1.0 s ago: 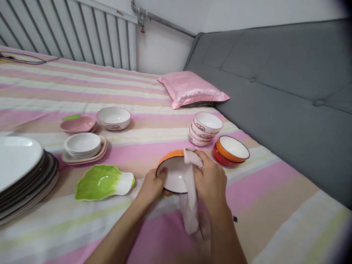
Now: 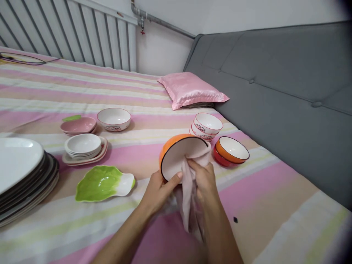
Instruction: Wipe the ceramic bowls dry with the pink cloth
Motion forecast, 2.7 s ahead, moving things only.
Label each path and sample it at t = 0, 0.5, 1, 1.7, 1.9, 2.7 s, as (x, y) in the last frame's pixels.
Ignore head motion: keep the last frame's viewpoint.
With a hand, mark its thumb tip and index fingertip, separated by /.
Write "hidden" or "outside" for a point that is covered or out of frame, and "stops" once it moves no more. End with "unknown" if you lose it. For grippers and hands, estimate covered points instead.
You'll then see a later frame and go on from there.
orange ceramic bowl with white interior: (183, 158) (175, 179) (167, 170) (171, 165) (174, 173) (168, 165)
pink cloth: (190, 191) (192, 193) (189, 195) (185, 197) (191, 194) (184, 195)
left hand: (181, 172)/(181, 168) (168, 172)/(171, 157) (155, 170)/(157, 156) (157, 161)/(160, 149) (166, 166)/(169, 155) (155, 164)/(158, 163)
right hand: (187, 157)/(187, 153) (191, 164)/(186, 160) unknown

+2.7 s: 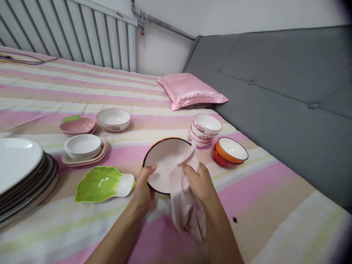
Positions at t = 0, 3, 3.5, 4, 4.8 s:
orange ceramic bowl with white interior: (169, 166) hidden (161, 159) (174, 165) (176, 181)
pink cloth: (185, 195) (178, 208) (179, 195) (184, 198) (188, 201)
right hand: (185, 164)/(180, 164) (166, 172)/(160, 165) (177, 163)/(183, 158) (179, 163)/(179, 159) (191, 166)/(186, 157)

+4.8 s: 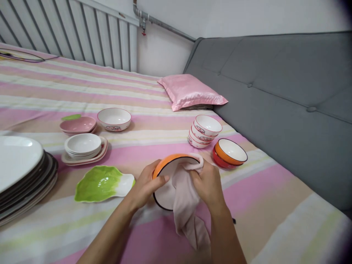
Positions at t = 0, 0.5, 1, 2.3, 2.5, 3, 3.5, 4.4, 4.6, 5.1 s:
orange ceramic bowl with white interior: (176, 181) (174, 190) (171, 197) (180, 176) (178, 175) (173, 168) (176, 173) (174, 200) (180, 183) (182, 165)
pink cloth: (188, 202) (189, 207) (189, 210) (186, 203) (185, 203) (183, 198) (186, 198) (191, 207) (190, 201) (187, 200)
left hand: (169, 175)/(175, 167) (169, 182)/(174, 177) (173, 182)/(176, 173) (173, 179)/(175, 158) (170, 172)/(172, 157) (165, 169)/(163, 151) (170, 175)/(172, 157) (173, 174)/(178, 178) (169, 166)/(178, 159) (184, 183)/(171, 149)
right hand: (191, 167)/(186, 157) (188, 169)/(180, 163) (181, 172)/(173, 169) (188, 161)/(186, 160) (184, 165)/(185, 157) (180, 169)/(176, 160) (183, 164)/(183, 155) (184, 176)/(177, 168) (187, 165)/(187, 159) (184, 160)/(185, 159)

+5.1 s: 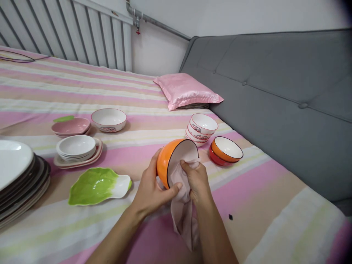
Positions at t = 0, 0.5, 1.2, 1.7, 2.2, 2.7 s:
orange ceramic bowl with white interior: (178, 164) (175, 173) (169, 166) (173, 174) (172, 191) (174, 213)
left hand: (180, 182)/(166, 149) (172, 181)/(168, 152) (163, 169)/(160, 152) (168, 182)/(165, 153) (168, 181)/(176, 167) (170, 186)/(180, 188)
right hand: (179, 159)/(181, 158) (182, 161)/(182, 159) (178, 168)/(176, 159) (178, 164)/(179, 156) (187, 172)/(178, 166) (179, 184)/(164, 175)

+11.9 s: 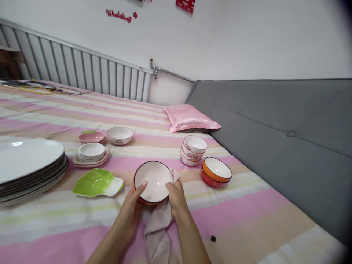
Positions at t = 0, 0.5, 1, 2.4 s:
orange ceramic bowl with white interior: (153, 183) (140, 191) (153, 204) (157, 206)
pink cloth: (160, 221) (166, 209) hidden (168, 198)
left hand: (149, 182)/(150, 180) (133, 188)/(130, 179) (142, 191)/(148, 187) (150, 199)/(152, 186)
right hand: (167, 183)/(165, 174) (182, 169)/(174, 170) unknown

